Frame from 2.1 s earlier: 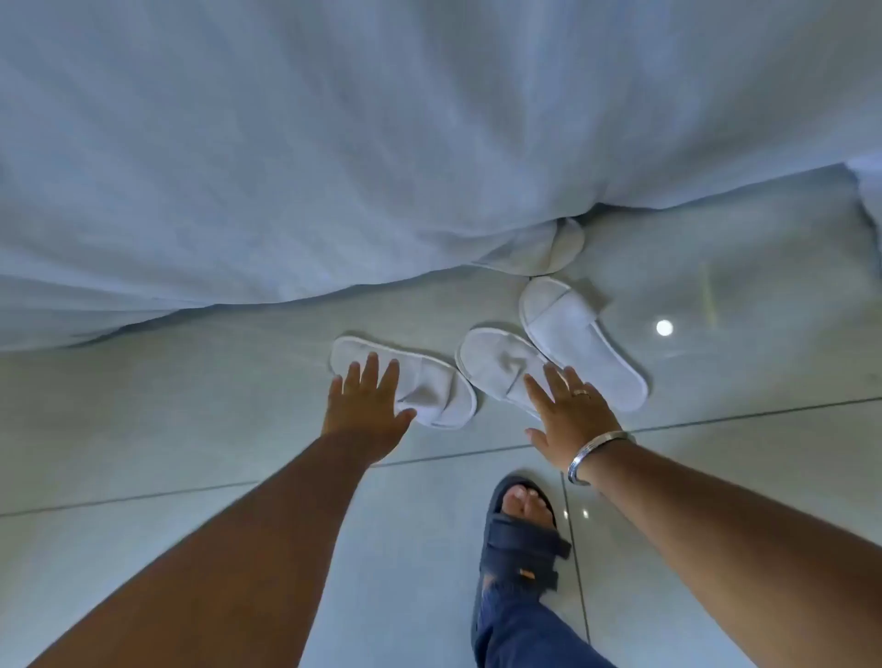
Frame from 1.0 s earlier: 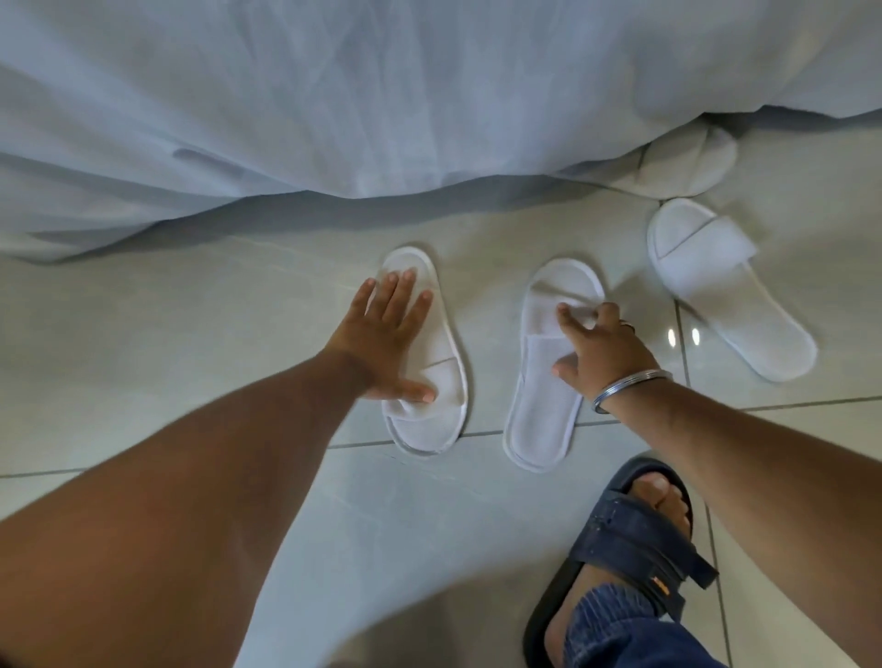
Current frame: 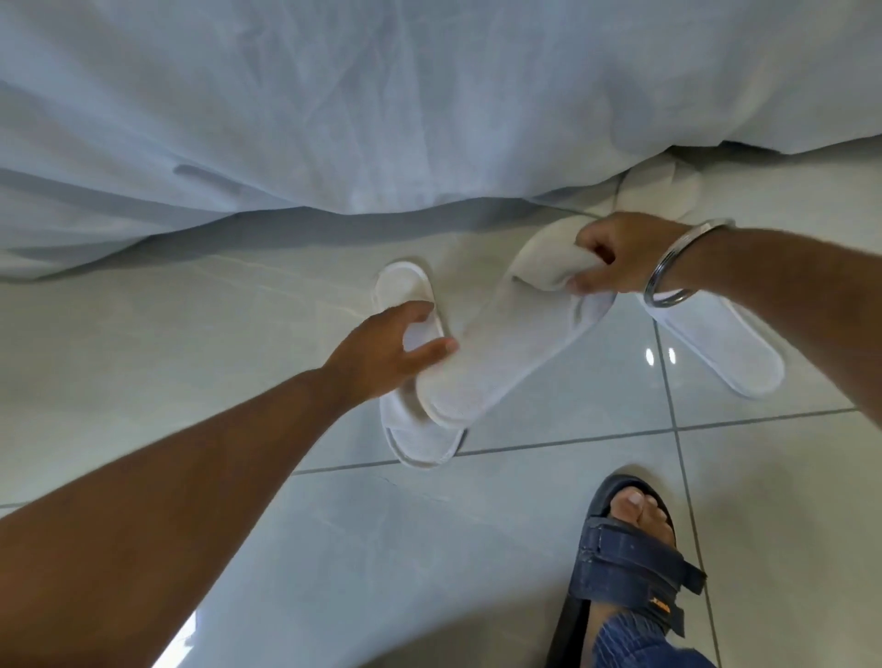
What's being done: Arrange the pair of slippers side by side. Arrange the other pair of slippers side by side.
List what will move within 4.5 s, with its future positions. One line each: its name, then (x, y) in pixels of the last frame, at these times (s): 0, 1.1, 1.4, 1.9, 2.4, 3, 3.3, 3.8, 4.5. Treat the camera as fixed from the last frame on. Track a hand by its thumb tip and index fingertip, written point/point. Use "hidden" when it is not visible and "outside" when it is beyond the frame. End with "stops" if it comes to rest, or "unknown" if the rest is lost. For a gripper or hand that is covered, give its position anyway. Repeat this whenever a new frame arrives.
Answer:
white slipper: (415, 361) (392, 377) (408, 357) (390, 360) (386, 361) (387, 356) (402, 342) stops
white slipper: (517, 324) (316, 347) (290, 379) (313, 367) (316, 373) (312, 368) (306, 351) (306, 351) hidden
white slipper: (714, 331) (714, 331) (714, 331) (714, 331) (714, 331) (714, 331) (714, 331) (714, 331) (718, 293)
white slipper: (627, 190) (627, 190) (627, 190) (627, 190) (627, 190) (627, 190) (627, 190) (627, 190) outside
left hand: (451, 337)/(429, 311) (315, 370)/(273, 319) (289, 411)/(276, 334) (338, 443)/(310, 335) (342, 449)/(315, 337) (343, 440)/(309, 331) (469, 351)/(437, 277) (673, 323)/(684, 270) (697, 316)/(683, 267)
right hand: (565, 291)/(601, 274) (393, 413)/(402, 362) (423, 428)/(418, 340) (403, 456)/(382, 365) (398, 452)/(378, 362) (397, 444)/(382, 355) (559, 407)/(555, 325) (733, 237)/(725, 199) (846, 360)/(844, 319)

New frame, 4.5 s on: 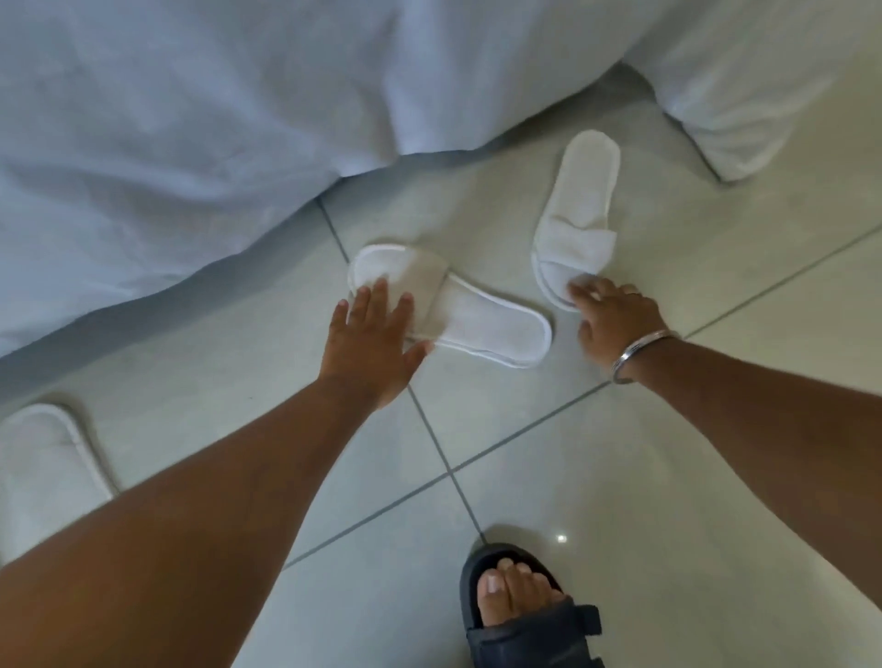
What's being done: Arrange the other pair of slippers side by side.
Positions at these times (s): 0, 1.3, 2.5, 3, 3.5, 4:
white slipper: (449, 306) (441, 286) (566, 392) (496, 314) (495, 311) (509, 326)
white slipper: (577, 220) (622, 288) (532, 245) (594, 270) (608, 291) (568, 282)
left hand: (426, 342)/(404, 292) (452, 352)/(455, 346) (522, 380)/(536, 344) (504, 366)/(473, 298) (542, 374)/(506, 299) (548, 408)/(524, 311)
right hand: (589, 331)/(578, 289) (599, 314)/(597, 281) (621, 327)/(607, 291) (617, 365)/(607, 328) (640, 372)/(628, 331) (595, 365)/(595, 307)

